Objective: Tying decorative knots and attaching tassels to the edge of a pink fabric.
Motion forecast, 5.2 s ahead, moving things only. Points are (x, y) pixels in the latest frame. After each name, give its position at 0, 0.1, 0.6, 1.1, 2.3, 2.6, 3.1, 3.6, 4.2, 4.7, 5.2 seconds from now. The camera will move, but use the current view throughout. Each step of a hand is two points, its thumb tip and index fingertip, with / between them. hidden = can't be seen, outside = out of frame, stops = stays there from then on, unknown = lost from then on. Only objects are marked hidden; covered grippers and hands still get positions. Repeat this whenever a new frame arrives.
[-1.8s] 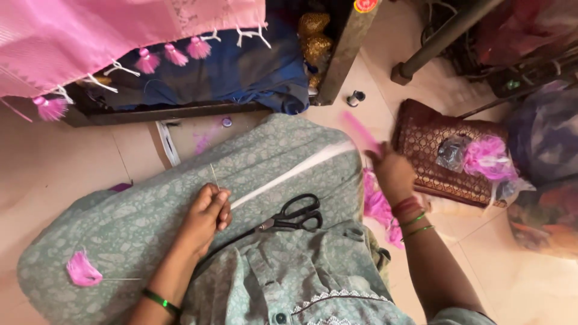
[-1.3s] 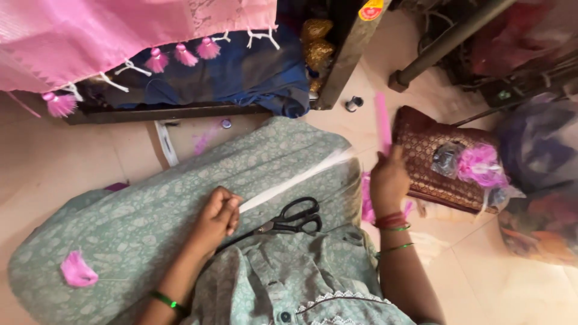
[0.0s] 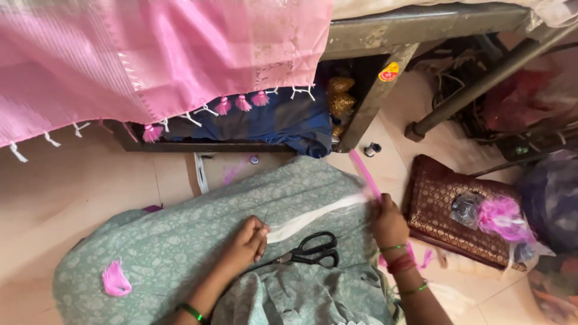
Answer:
pink plastic comb: (368, 179) (376, 178) (383, 183) (333, 197) (283, 252) stops
white thread bundle with needle: (312, 216) (313, 214) (311, 219) (304, 215) (273, 206) (270, 207) (377, 163) (328, 157) (317, 181) (326, 177) (330, 175)
pink fabric with tassels: (163, 56) (163, 56) (163, 56) (163, 56) (163, 56) (163, 56) (163, 56) (121, 71) (112, 74) (124, 73) (128, 69)
left hand: (262, 228)/(264, 231) (261, 228)/(262, 232) (251, 221)/(253, 226) (243, 215)/(245, 220) (227, 185)/(228, 183) (286, 214)/(282, 189) (269, 207)/(269, 209) (303, 127)/(304, 121) (309, 137)/(308, 135) (309, 151)/(305, 149) (308, 152)/(307, 150)
right hand: (376, 202)/(381, 198) (383, 199)/(389, 196) (388, 202)/(393, 201) (363, 219)/(358, 209) (358, 252)/(349, 232) (284, 209)/(277, 196) (523, 114)/(501, 125) (343, 140)/(334, 132) (325, 146)/(320, 135) (337, 148)/(321, 135) (333, 141)/(320, 132)

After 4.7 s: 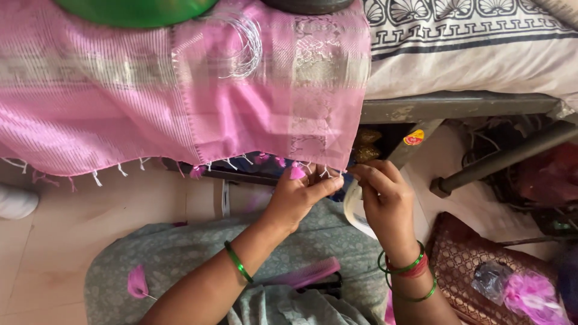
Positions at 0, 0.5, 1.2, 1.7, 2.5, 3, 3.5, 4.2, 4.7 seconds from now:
white thread bundle with needle: (351, 209) (356, 209) (357, 207) (346, 208) (353, 206) (351, 208) (341, 215) (339, 202) (334, 204)
left hand: (338, 181)/(335, 178) (336, 182)/(336, 179) (337, 182)/(335, 182) (339, 185)/(337, 184) (338, 185)/(334, 183) (337, 184)/(334, 183) (343, 189)/(341, 190) (355, 170)/(374, 165) (352, 166)/(361, 173)
right hand: (365, 182)/(352, 168) (364, 176)/(352, 166) (364, 178)/(353, 166) (363, 186)/(353, 173) (365, 183)/(356, 171) (363, 184)/(354, 172) (353, 190)/(344, 181) (385, 167)/(383, 160) (373, 168)/(373, 171)

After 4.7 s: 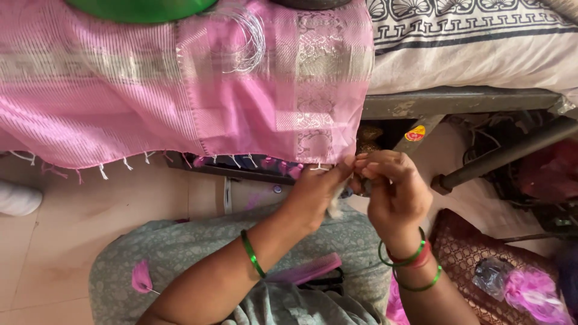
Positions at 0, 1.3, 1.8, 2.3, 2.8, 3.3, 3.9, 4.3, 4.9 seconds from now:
white thread bundle with needle: (336, 200) (456, 137) (469, 179) (329, 235) (328, 175) (333, 197) (350, 189) (353, 201) (331, 192)
pink fabric with tassels: (188, 88) (198, 82) (197, 86) (191, 72) (165, 66) (163, 68) (171, 74) (182, 74) (175, 72)
left hand: (353, 162)/(363, 170) (350, 168)/(351, 188) (342, 169)/(349, 166) (339, 170)/(339, 167) (324, 176)/(333, 174) (340, 152)/(353, 155) (338, 159)/(345, 161) (339, 169)/(349, 161) (335, 171)/(343, 177)
right hand: (375, 164)/(375, 167) outside unknown

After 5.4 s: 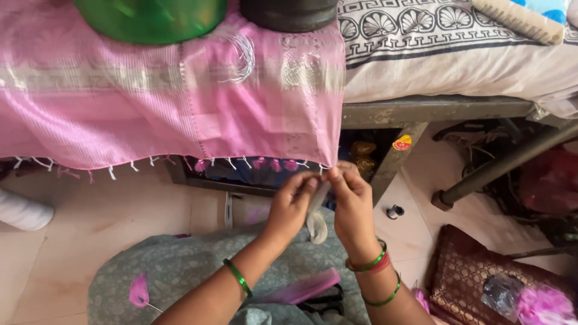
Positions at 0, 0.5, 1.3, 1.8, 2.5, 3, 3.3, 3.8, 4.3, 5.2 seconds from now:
pink plastic comb: (303, 288) (303, 288) (303, 288) (303, 276) (377, 188) (387, 182) (376, 225) (288, 265) stops
white thread bundle with needle: (317, 212) (326, 213) (319, 203) (319, 206) (318, 213) (319, 210) (317, 202) (324, 217) (322, 224) (323, 214)
pink fabric with tassels: (173, 97) (182, 96) (210, 144) (197, 116) (189, 110) (190, 111) (183, 107) stops
left hand: (316, 184)/(319, 186) (326, 175)/(330, 178) (324, 164)/(330, 165) (328, 162)/(334, 171) (329, 164)/(332, 170) (326, 165)/(329, 166) (324, 166)/(328, 170) (324, 196)/(331, 203) (331, 184)/(340, 188) (326, 179)/(331, 181)
right hand: (331, 173)/(324, 177) (333, 174)/(328, 167) (311, 266)/(302, 260) (302, 292)/(292, 280) (360, 200)/(343, 191) (364, 192)/(352, 184) (346, 232)/(346, 234) (340, 186)/(339, 178) (335, 197)/(322, 195) (330, 185)/(331, 172)

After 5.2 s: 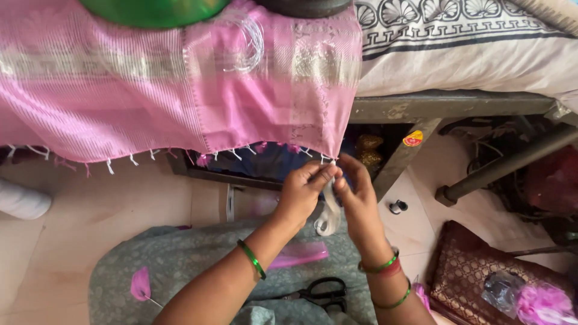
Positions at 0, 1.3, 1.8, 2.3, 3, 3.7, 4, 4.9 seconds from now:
white thread bundle with needle: (329, 206) (321, 210) (310, 210) (311, 210) (323, 201) (320, 202) (319, 219) (323, 204)
pink fabric with tassels: (181, 86) (171, 88) (142, 87) (142, 87) (185, 87) (179, 94) (181, 89) (182, 86)
left hand: (334, 170)/(339, 172) (326, 166)/(326, 167) (329, 169)/(326, 165) (330, 168)/(328, 165) (319, 164)/(328, 164) (315, 167)/(323, 171) (326, 177)/(334, 178) (325, 171)/(331, 175)
right hand: (338, 177)/(339, 162) (426, 248)/(419, 235) unknown

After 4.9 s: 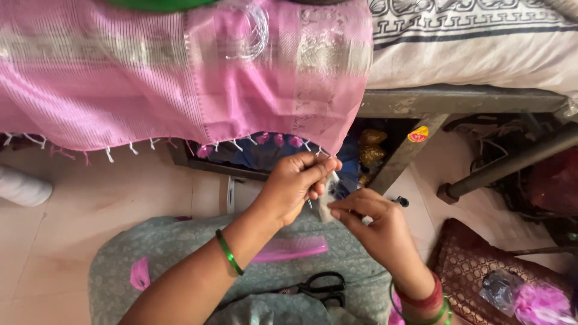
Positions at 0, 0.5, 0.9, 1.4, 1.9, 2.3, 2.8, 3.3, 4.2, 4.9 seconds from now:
white thread bundle with needle: (327, 197) (326, 193) (322, 194) (311, 207) (312, 198) (315, 197) (307, 204) (311, 204) (324, 196) (321, 188)
pink fabric with tassels: (185, 74) (181, 69) (182, 68) (189, 76) (192, 73) (195, 72) (195, 71) (197, 74) (197, 73) (197, 78)
left hand: (329, 163)/(336, 168) (336, 169)/(332, 172) (326, 163)/(330, 164) (323, 168)/(322, 163) (324, 164)/(328, 158) (319, 164)/(319, 156) (327, 164)/(326, 162) (322, 168)/(320, 161) (332, 173)/(323, 171) (317, 166)/(313, 161)
right hand: (336, 215)/(334, 207) (367, 177)/(354, 168) (324, 149)/(319, 142) (332, 139)/(328, 128) (348, 172)/(344, 165) (333, 166)/(312, 155) (332, 163)/(329, 145) (337, 171)/(323, 161) (338, 165)/(335, 164) (335, 166)/(334, 165)

